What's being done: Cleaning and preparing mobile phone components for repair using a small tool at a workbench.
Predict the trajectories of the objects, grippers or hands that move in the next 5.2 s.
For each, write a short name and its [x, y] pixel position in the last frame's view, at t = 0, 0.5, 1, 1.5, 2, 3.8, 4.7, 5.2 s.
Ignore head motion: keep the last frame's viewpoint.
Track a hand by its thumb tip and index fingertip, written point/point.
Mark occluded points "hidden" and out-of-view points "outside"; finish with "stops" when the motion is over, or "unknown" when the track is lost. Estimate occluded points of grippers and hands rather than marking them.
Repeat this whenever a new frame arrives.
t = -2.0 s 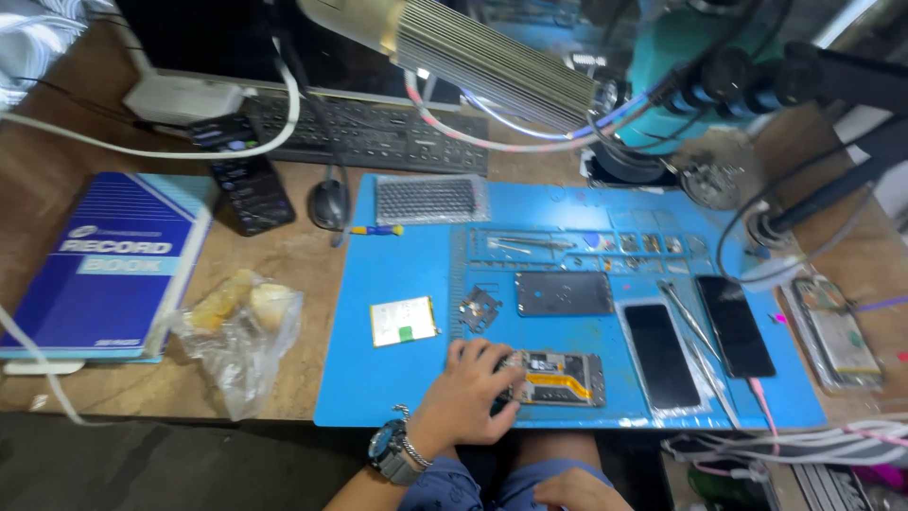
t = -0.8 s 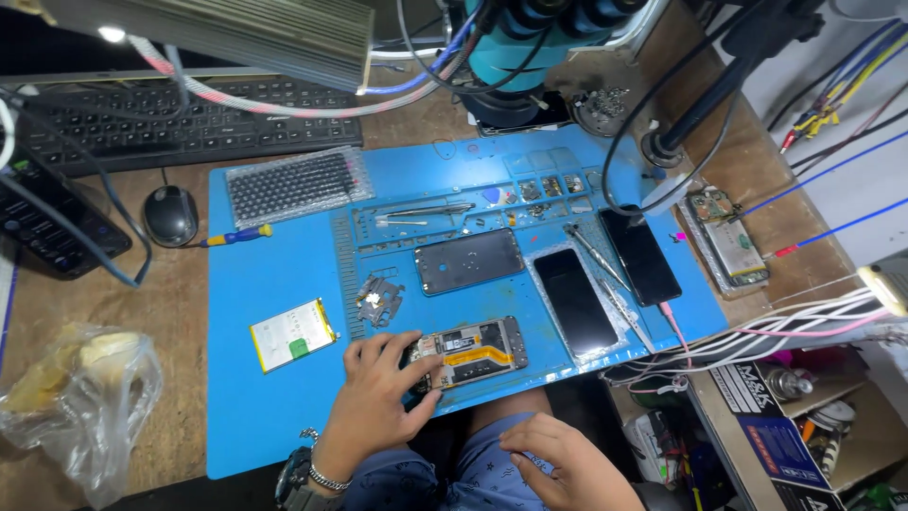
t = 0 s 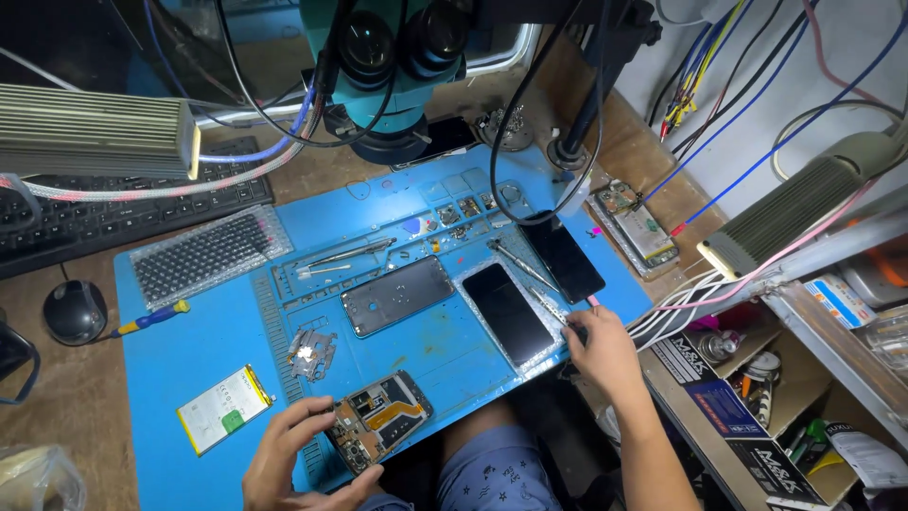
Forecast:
opened phone with orange flex cable: [377, 420] [379, 417] [381, 418] [384, 419] [382, 419] [407, 398] [370, 416] [410, 391]
thin translucent plastic pry card: [550, 314] [550, 314] [553, 315] [555, 318] [553, 317] hidden [468, 400] [494, 362]
left hand: [379, 468]/[337, 405] [385, 468]/[341, 405] [388, 466]/[342, 409] [392, 462]/[345, 411] [388, 469]/[347, 413] outside [350, 473]/[315, 420] [427, 415]/[385, 362]
right hand: [563, 331]/[567, 323] [572, 313]/[570, 313] [548, 327]/[564, 322] stops

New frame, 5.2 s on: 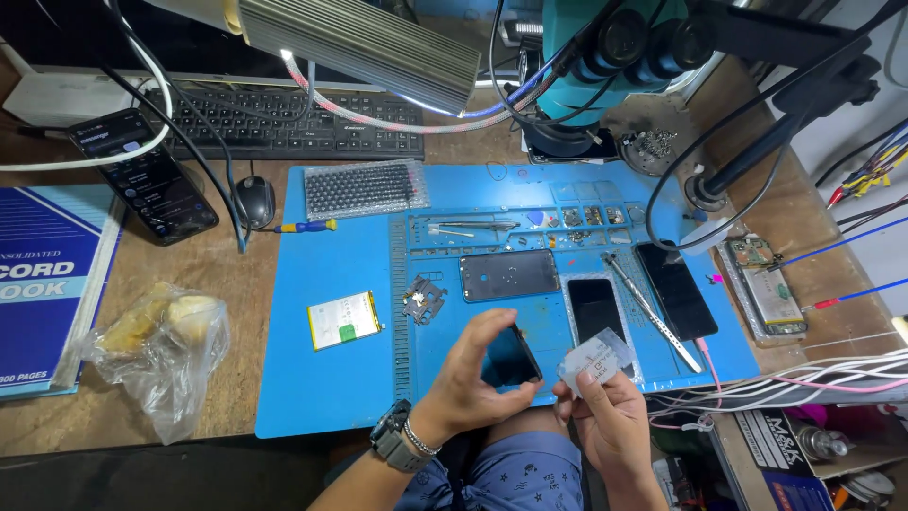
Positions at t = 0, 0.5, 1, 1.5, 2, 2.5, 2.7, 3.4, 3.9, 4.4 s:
opened phone with orange flex cable: [506, 358] [532, 349] [536, 342] [535, 342] [538, 350] stops
thin translucent plastic pry card: [594, 361] [612, 370] [616, 349] [608, 349] [619, 341] [615, 345] [613, 349] [596, 358] [601, 353] [609, 352]
left hand: [531, 380]/[516, 319] [555, 370]/[539, 311] [568, 357]/[554, 301] [565, 359]/[560, 304] [564, 368]/[562, 317] [564, 368]/[564, 315] [564, 367]/[564, 312] [566, 353]/[564, 308] [555, 363]/[563, 315] [557, 364]/[559, 317]
right hand: [585, 374]/[570, 360] [583, 364]/[585, 355] [590, 345]/[597, 334] [587, 343]/[590, 332] [593, 350]/[598, 358] [594, 353]/[603, 369] [598, 356]/[596, 362] [592, 353]/[591, 349] [594, 357]/[589, 352] [593, 357]/[592, 365]

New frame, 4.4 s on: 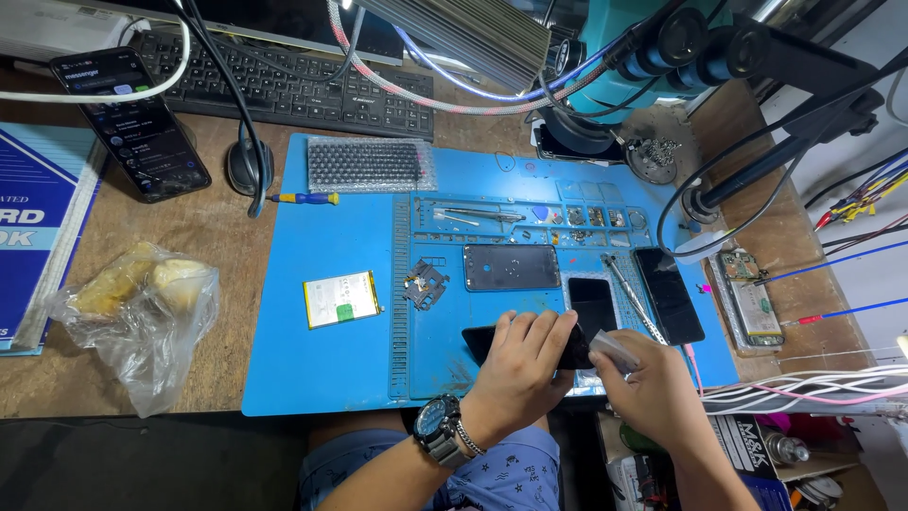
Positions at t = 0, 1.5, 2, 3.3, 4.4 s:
opened phone with orange flex cable: [532, 345] [526, 331] [501, 322] [505, 335] [514, 345]
thin translucent plastic pry card: [614, 352] [607, 350] [567, 344] [550, 374] [549, 368]
left hand: [563, 362]/[573, 314] [551, 348]/[536, 294] [524, 332]/[488, 281] [508, 341]/[518, 339] [522, 335]/[525, 338]
right hand: [598, 356]/[596, 364] [579, 345]/[572, 336] [542, 332]/[534, 328] [529, 352]/[534, 343] [527, 355]/[537, 355]

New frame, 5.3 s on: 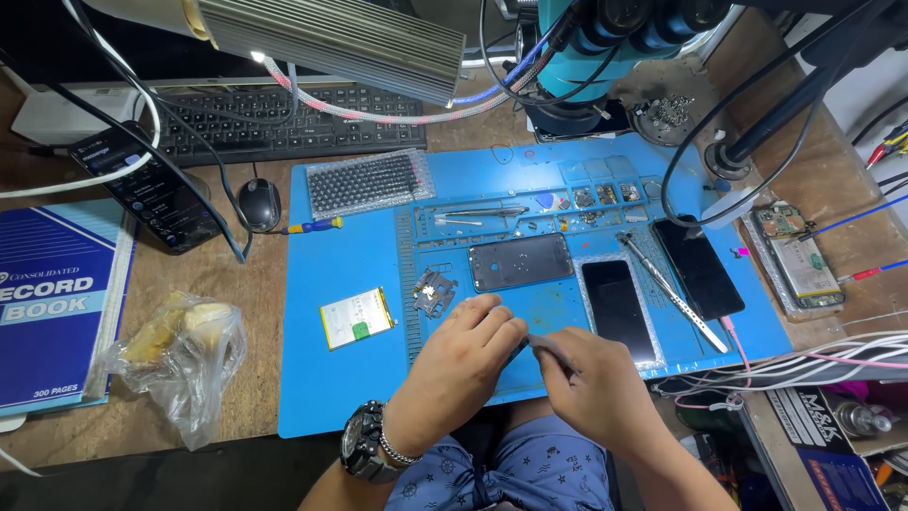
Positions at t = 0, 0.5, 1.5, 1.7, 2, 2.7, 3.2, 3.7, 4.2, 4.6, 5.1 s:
opened phone with orange flex cable: [511, 351] [508, 358] [500, 352] [490, 348] [498, 355] [507, 365] [516, 365] [541, 370] [519, 381] stops
thin translucent plastic pry card: [550, 353] [546, 363] [538, 381] [543, 373] [557, 373] [546, 357] [536, 330] [534, 330] [491, 336] [504, 314] [522, 284]
left hand: [508, 334]/[519, 337] [507, 344]/[515, 345] [521, 360]/[506, 322] [517, 360]/[481, 304] [532, 374]/[475, 305] [542, 376]/[503, 324] [546, 389]/[534, 337] [553, 391]/[534, 352] [537, 407]/[524, 368] [529, 413]/[524, 368] [535, 403]/[513, 361]
right hand: [541, 353]/[547, 376] [520, 374]/[534, 390] [535, 377]/[521, 376] [542, 374]/[529, 370] [545, 374]/[542, 358] [544, 361]/[545, 347] [546, 342]/[544, 351] [528, 327]/[534, 351] [491, 340]/[526, 346] [475, 332]/[505, 333] [537, 268]/[549, 294]

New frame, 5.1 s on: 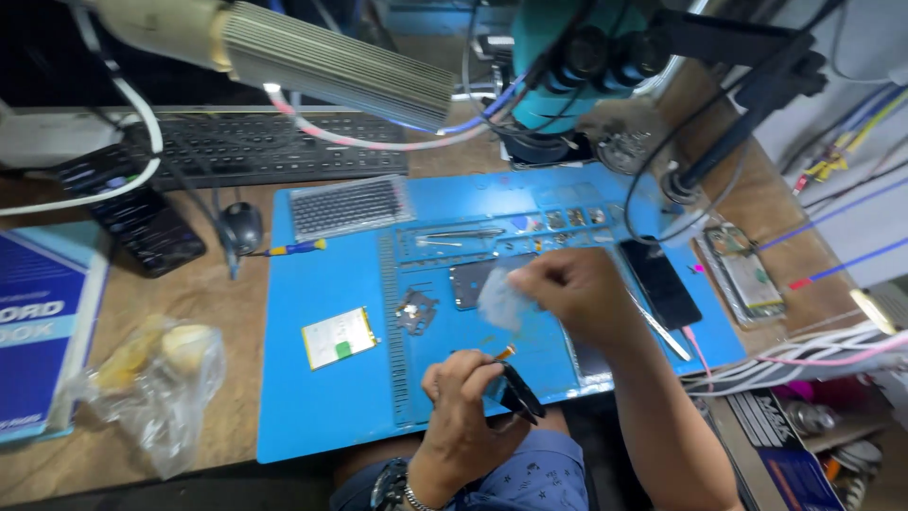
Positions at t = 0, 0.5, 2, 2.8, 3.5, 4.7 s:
opened phone with orange flex cable: [511, 387] [478, 364] [492, 347] stops
thin translucent plastic pry card: [505, 295] [645, 336] stops
left hand: [520, 410]/[499, 367] [504, 393]/[465, 326] [76, 235]/[56, 215] [87, 226]/[91, 214] [95, 203]/[56, 198] [70, 167]/[50, 149]
right hand: [519, 280]/[530, 303] [641, 335]/[665, 299] [468, 387]/[466, 344] [490, 340]/[473, 342] [472, 384]/[467, 344] [488, 337]/[470, 345]

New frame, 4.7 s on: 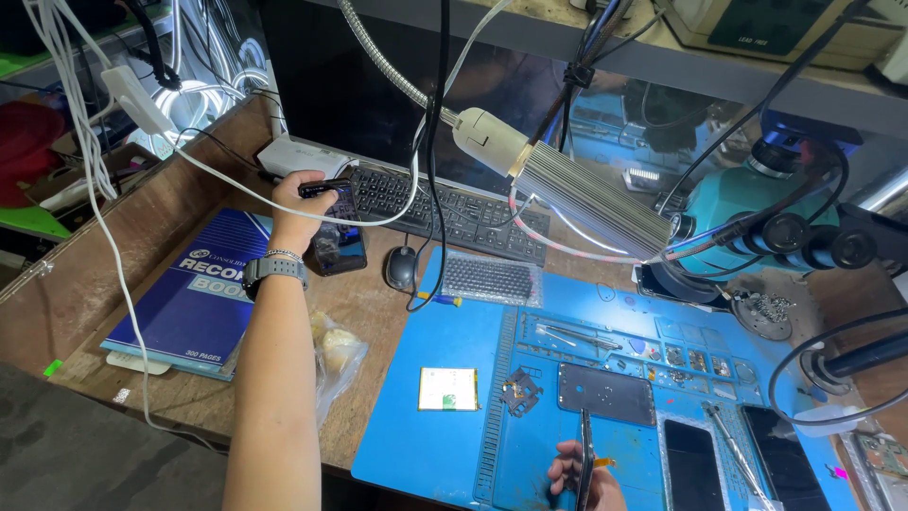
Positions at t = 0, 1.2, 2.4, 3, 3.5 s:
opened phone with orange flex cable: [585, 460] [580, 456] [554, 435] [564, 449] [569, 462]
white cable with inline switch: [355, 223] [355, 223] [376, 228] [412, 172] [346, 54]
black hanging cable: [431, 142] [431, 142] [431, 142] [507, 92] [684, 185]
left hand: [333, 192]/[325, 177] [326, 197]/[322, 174] [398, 105]/[383, 153] [497, 13]/[504, 19] [760, 9]/[708, 52]
right hand: [581, 449]/[558, 449] [579, 447]/[557, 447] [567, 437]/[543, 435] [575, 441]/[552, 440] [543, 496]/[553, 442]

